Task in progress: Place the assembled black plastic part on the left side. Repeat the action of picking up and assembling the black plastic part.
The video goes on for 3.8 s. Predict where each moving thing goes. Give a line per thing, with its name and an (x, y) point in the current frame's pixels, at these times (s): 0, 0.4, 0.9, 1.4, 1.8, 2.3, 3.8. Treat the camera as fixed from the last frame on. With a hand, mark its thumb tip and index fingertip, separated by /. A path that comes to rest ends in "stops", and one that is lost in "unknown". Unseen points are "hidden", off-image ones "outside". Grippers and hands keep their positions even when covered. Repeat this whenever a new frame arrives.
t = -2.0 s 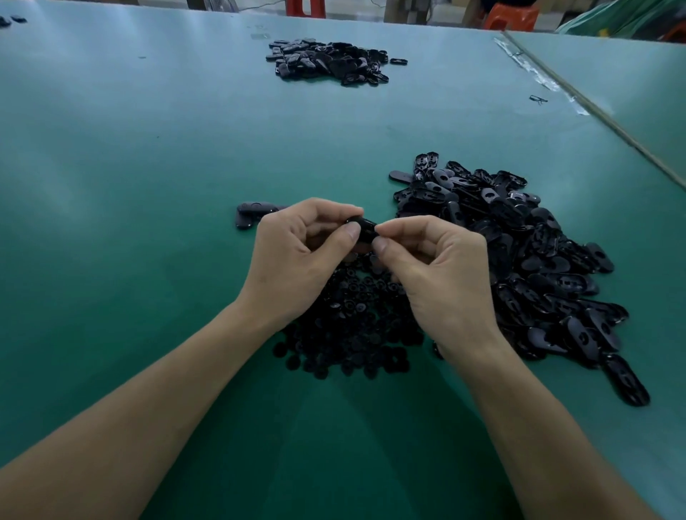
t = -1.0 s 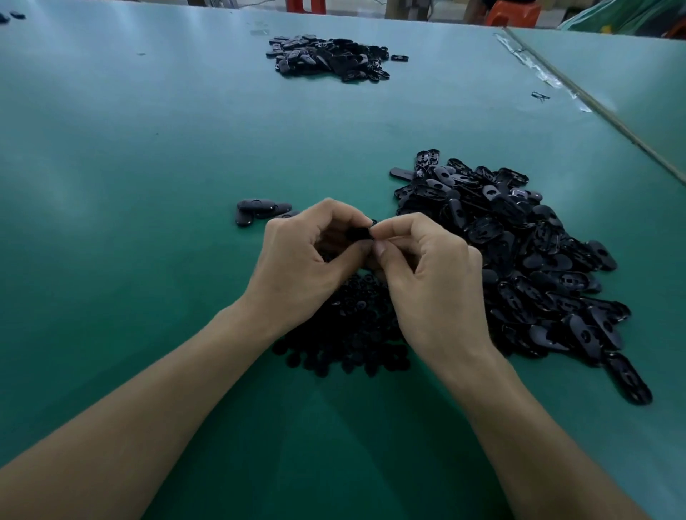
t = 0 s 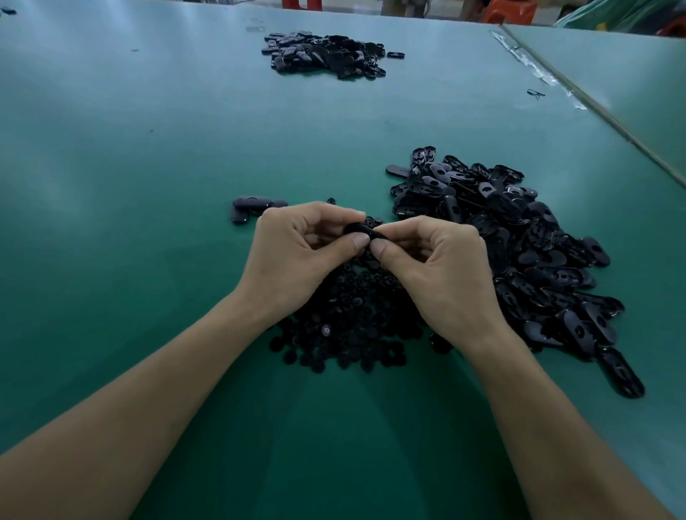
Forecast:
black oval plastic part: (364, 232) (364, 232) (365, 234) (361, 231) (357, 199) (277, 190) hidden
left hand: (367, 236)/(368, 213) (364, 239)/(366, 217) (363, 243)/(363, 223) (361, 239)/(359, 222) (352, 198)/(341, 184) (267, 176)/(260, 175) (344, 218)/(343, 209)
right hand: (372, 241)/(371, 231) (372, 244)/(372, 238) (375, 243)/(375, 243) (372, 236)/(369, 229) (456, 230)/(447, 198) (413, 239)/(418, 220) (348, 267)/(355, 252)

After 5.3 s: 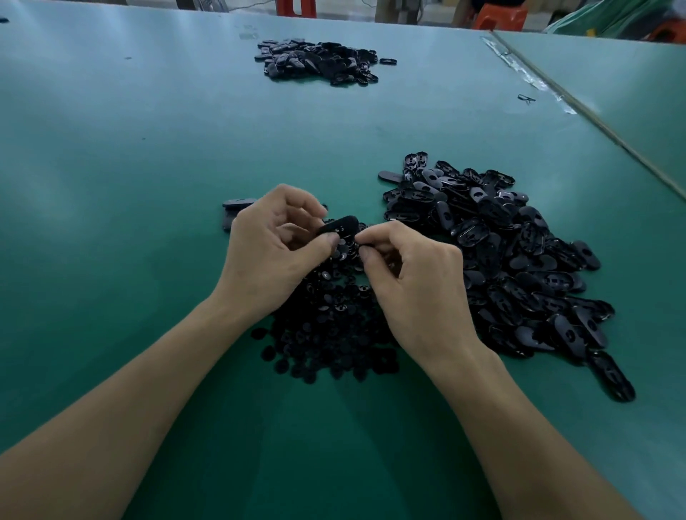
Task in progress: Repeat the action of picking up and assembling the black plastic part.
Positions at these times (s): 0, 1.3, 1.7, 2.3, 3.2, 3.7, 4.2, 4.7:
black oval plastic part: (339, 227) (332, 225) (346, 228) (346, 231) (358, 245) (342, 239) (352, 238) (353, 240)
left hand: (336, 236)/(329, 211) (336, 218)/(341, 195) (344, 232)/(348, 210) (345, 234)/(346, 214) (356, 254)/(365, 233) (347, 242)/(354, 227) (353, 243)/(350, 222) (351, 250)/(346, 229)
right hand: (367, 243)/(357, 235) (361, 237)/(359, 220) (368, 233)/(365, 230) (368, 234)/(363, 232) (366, 248)/(380, 251) (360, 246)/(357, 238) (358, 247)/(360, 240) (362, 247)/(361, 242)

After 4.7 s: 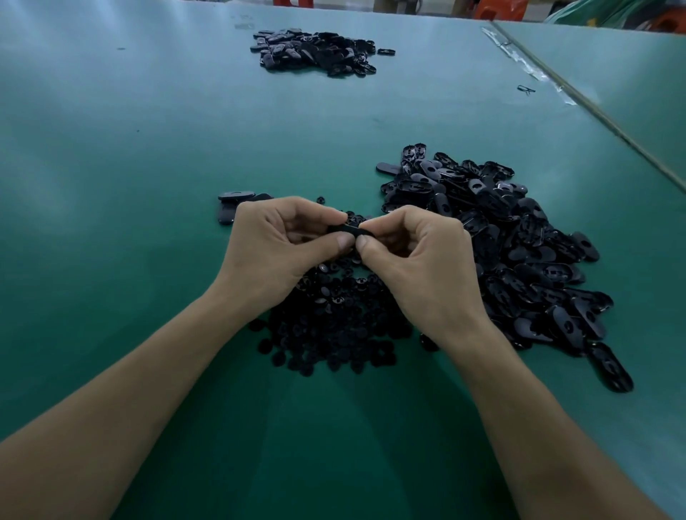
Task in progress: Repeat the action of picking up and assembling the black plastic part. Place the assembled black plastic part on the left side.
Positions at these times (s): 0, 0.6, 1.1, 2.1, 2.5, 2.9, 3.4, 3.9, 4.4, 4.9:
black oval plastic part: (349, 232) (292, 184) (249, 205) stops
black oval plastic part: hidden hidden hidden (394, 212) (364, 227) (358, 220) (345, 215) (342, 216) stops
left hand: (348, 242)/(343, 220) (286, 180)/(284, 167) (250, 196)/(248, 192) (355, 210)/(354, 210) (354, 219)/(360, 213) (353, 225)/(353, 205) (331, 212)/(334, 200) stops
right hand: (359, 239)/(359, 234) (420, 236)/(415, 201) (423, 229)/(429, 210) (385, 212)/(398, 199) (357, 234)/(363, 223) (363, 224)/(371, 217) (354, 258)/(361, 240) (369, 238)/(365, 242) (377, 235)/(364, 228) (386, 214)/(391, 207)

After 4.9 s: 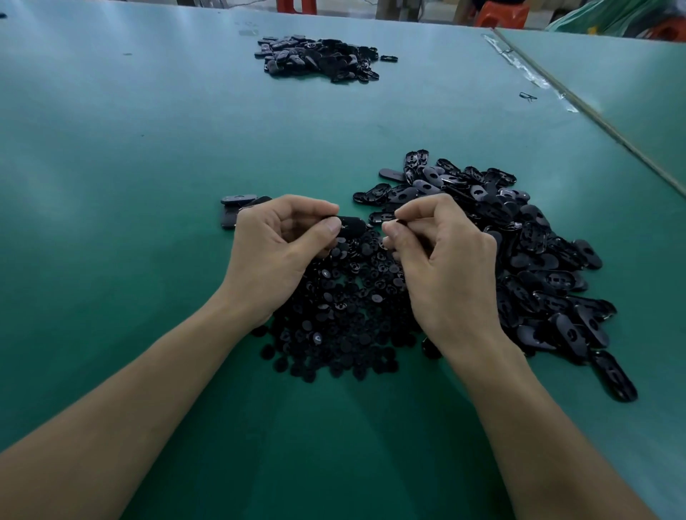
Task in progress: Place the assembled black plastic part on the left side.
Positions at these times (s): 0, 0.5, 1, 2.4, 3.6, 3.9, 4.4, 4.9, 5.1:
black oval plastic part: (345, 226) (347, 226) (349, 229) (354, 232) (350, 236) stops
left hand: (337, 222)/(338, 210) (338, 224)/(339, 212) (343, 230)/(342, 216) (347, 240)/(350, 221) (354, 247)/(353, 223) (354, 248)/(352, 223) (355, 250)/(355, 226) stops
right hand: (389, 220)/(394, 214) (391, 215)/(389, 213) (378, 222)/(377, 217) (365, 238)/(370, 229) (363, 244)/(359, 227) (360, 246)/(360, 231) (364, 243)/(362, 238) stops

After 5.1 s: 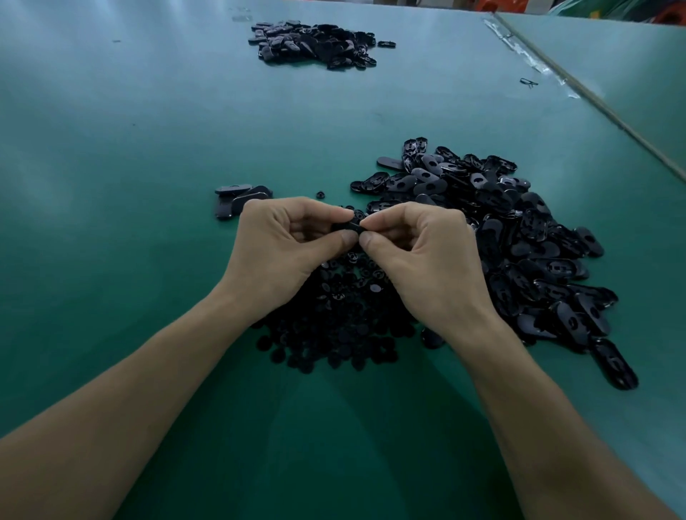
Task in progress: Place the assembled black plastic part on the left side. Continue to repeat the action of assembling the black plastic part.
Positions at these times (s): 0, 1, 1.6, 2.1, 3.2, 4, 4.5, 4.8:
black oval plastic part: (350, 227) (276, 178) (246, 196) (241, 190) stops
black oval plastic part: hidden hidden (446, 215) (372, 225) (339, 211) stops
left hand: (356, 238)/(353, 216) (275, 177)/(269, 166) (258, 190)/(248, 179) (330, 185)/(329, 195) (329, 203)/(327, 199) (333, 213)/(327, 200) (334, 215)/(328, 201) (336, 218)/(331, 206)
right hand: (362, 232)/(359, 225) (427, 219)/(427, 211) (439, 208)/(435, 203) (379, 219)/(377, 194) (352, 243)/(360, 223) (370, 232)/(375, 240) (378, 220)/(366, 217) (364, 224)/(356, 212)

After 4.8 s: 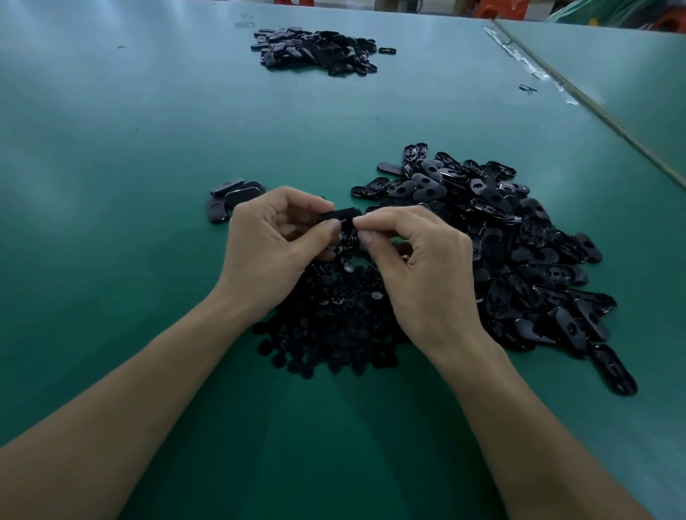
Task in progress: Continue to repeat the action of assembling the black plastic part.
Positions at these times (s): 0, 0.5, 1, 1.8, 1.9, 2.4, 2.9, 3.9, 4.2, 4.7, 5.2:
black oval plastic part: (340, 218) (346, 231) (349, 228) (341, 223) (342, 222) (342, 222) (345, 227) (350, 234) (351, 234) (340, 219) (313, 183)
left hand: (337, 224)/(332, 212) (350, 240)/(348, 224) (350, 240)/(350, 222) (348, 231)/(343, 215) (348, 230)/(343, 212) (348, 230)/(347, 210) (347, 232)/(349, 217) (353, 245)/(353, 223) (352, 244)/(351, 225) (340, 223)/(334, 210) (310, 183)/(305, 173)
right hand: (365, 230)/(357, 218) (361, 235)/(357, 230) (358, 237)/(354, 232) (360, 239)/(349, 217) (362, 237)/(348, 216) (357, 249)/(348, 216) (362, 237)/(356, 209) (359, 241)/(361, 239) (362, 238)/(363, 234) (429, 232)/(437, 197) (415, 220)/(421, 199)

